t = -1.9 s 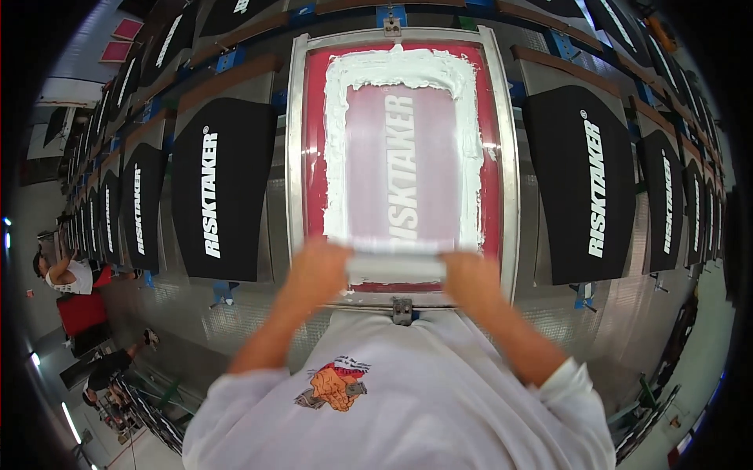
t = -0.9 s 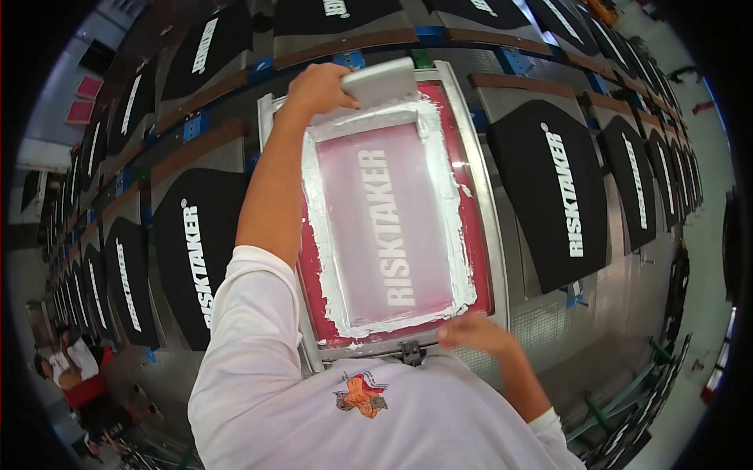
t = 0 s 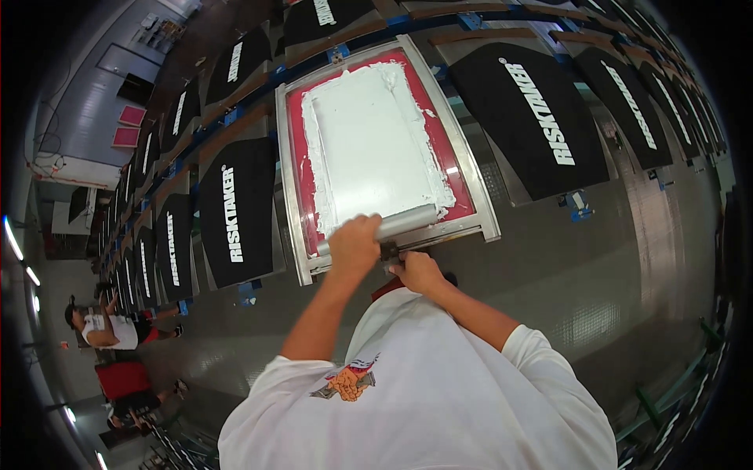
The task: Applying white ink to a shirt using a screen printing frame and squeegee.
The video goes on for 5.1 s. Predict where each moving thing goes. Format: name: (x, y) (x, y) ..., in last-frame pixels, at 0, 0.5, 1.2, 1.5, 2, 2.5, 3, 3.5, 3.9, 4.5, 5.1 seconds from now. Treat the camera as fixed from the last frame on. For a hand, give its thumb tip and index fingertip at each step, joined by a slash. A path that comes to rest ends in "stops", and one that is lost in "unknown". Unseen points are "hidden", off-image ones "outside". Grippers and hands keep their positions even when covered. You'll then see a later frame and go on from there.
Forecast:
metal screen printing frame with red mesh: (376, 150) (377, 158) (493, 128) (508, 122) (517, 122) (515, 129) (519, 114) stops
squeegee with metal handle: (382, 228) (295, 193) (439, 138) (467, 127) (480, 106) (509, 80) (564, 154) (567, 195) (504, 57) (521, 87) (560, 162)
left hand: (378, 231)/(379, 219) (292, 189)/(293, 191) (438, 131)/(426, 135) (468, 122)/(455, 127) (482, 102)/(468, 100) (500, 82)/(506, 72) (551, 162)/(556, 148) (540, 206)/(541, 197) (482, 65)/(479, 61) (494, 95)/(495, 89) (530, 172)/(536, 161)
right hand: (394, 268)/(403, 264) (478, 186)/(486, 192) (601, 170)/(593, 182) (612, 155)/(605, 170) (610, 178)/(610, 177) (570, 238)/(572, 239) (576, 222)/(572, 218) (592, 184)/(591, 183) (535, 63)/(527, 59) (549, 89)/(540, 83) (586, 163)/(579, 152)

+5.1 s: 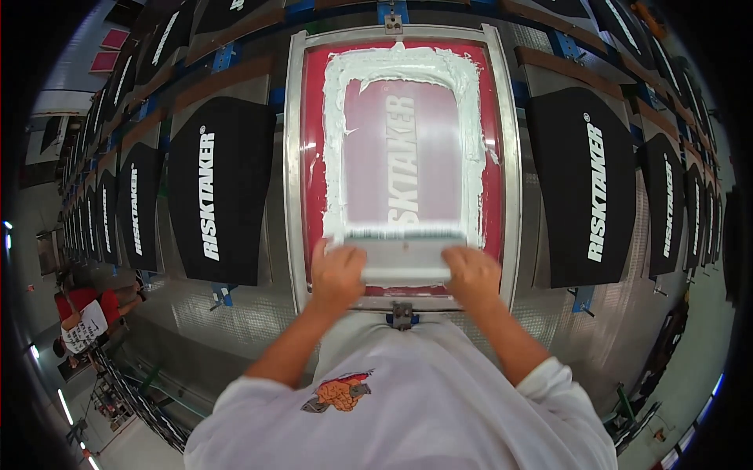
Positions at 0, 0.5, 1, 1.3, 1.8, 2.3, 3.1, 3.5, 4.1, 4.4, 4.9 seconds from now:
metal screen printing frame with red mesh: (402, 164) (402, 164) (407, 166) (403, 163) (405, 153) (403, 162) (565, 178) (563, 176) (548, 178) (559, 172) (565, 167)
squeegee with metal handle: (404, 256) (414, 56) (411, 44) (397, 119) (405, 247) (304, 188) (527, 181) (533, 188) (585, 139) (611, 218) (602, 273)
left hand: (352, 261)/(360, 253) (380, 70)/(381, 57) (392, 55)/(398, 36) (387, 131)/(394, 113) (388, 263)/(376, 245) (298, 193)/(293, 184) (534, 182)/(513, 170) (539, 190)/(522, 177) (574, 138)/(586, 131) (597, 222)/(607, 210) (587, 283)/(598, 267)
right hand: (456, 260)/(446, 248) (453, 68)/(450, 37) (400, 330)/(402, 329) (394, 321)/(401, 316) (393, 313)/(397, 305) (511, 254)/(504, 254) (631, 261)/(616, 262) (626, 254)/(620, 253) (567, 317)/(566, 317) (569, 305)/(567, 305) (566, 299)/(563, 294)

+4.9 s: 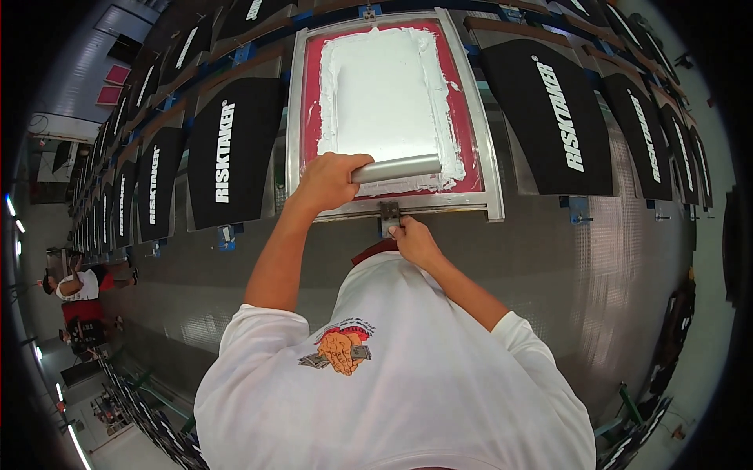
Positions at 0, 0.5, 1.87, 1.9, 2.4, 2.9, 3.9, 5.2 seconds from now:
metal screen printing frame with red mesh: (386, 108) (382, 109) (391, 126) (391, 126) (391, 126) (391, 126) (385, 115) (504, 117)
squeegee with metal handle: (384, 172) (388, 180) (376, 49) (377, 54) (377, 105) (379, 35) (390, 198) (453, 109)
left hand: (351, 181)/(370, 165) (360, 187)/(374, 175) (343, 62)/(345, 55) (342, 65)/(345, 59) (337, 115)/(342, 105) (368, 42)/(371, 33) (375, 201)/(385, 186) (454, 103)/(438, 104)
right hand: (391, 229)/(398, 228) (409, 180)/(416, 166) (416, 54)/(411, 49) (416, 59)/(412, 52) (423, 105)/(413, 97) (413, 71)/(417, 55) (384, 230)/(392, 226) (606, 180)/(593, 191)

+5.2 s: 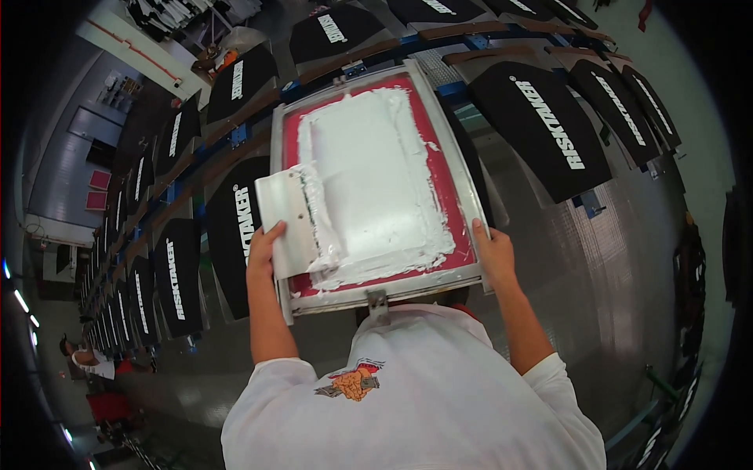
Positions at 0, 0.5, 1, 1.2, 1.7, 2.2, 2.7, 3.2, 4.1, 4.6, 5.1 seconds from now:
metal screen printing frame with red mesh: (371, 188) (399, 173) (402, 184) (401, 186) (398, 184) (400, 182) (403, 177) (402, 172) (405, 167) (402, 161) (394, 161)
squeegee with metal handle: (288, 222) (334, 211) (363, 99) (369, 122) (398, 106) (399, 103) (329, 114) (338, 131) (416, 191) (429, 245) (379, 115)
left hand: (279, 221)/(279, 220) (328, 210)/(325, 211) (354, 113)/(351, 99) (360, 132)/(368, 117) (381, 91)/(399, 93) (380, 92)/(399, 94) (331, 119)/(320, 114) (337, 130)/(322, 130) (385, 208)/(399, 187) (388, 264)/(397, 248) (348, 135)/(345, 133)
right hand: (473, 222)/(472, 234) (504, 191)/(505, 205) (450, 295)/(454, 300) (444, 301)/(449, 300) (441, 301)/(450, 302) (442, 303)/(450, 304) (438, 298)/(447, 299) (438, 297)/(449, 296) (441, 288)/(448, 289) (466, 235)/(457, 225) (418, 110)/(409, 108)

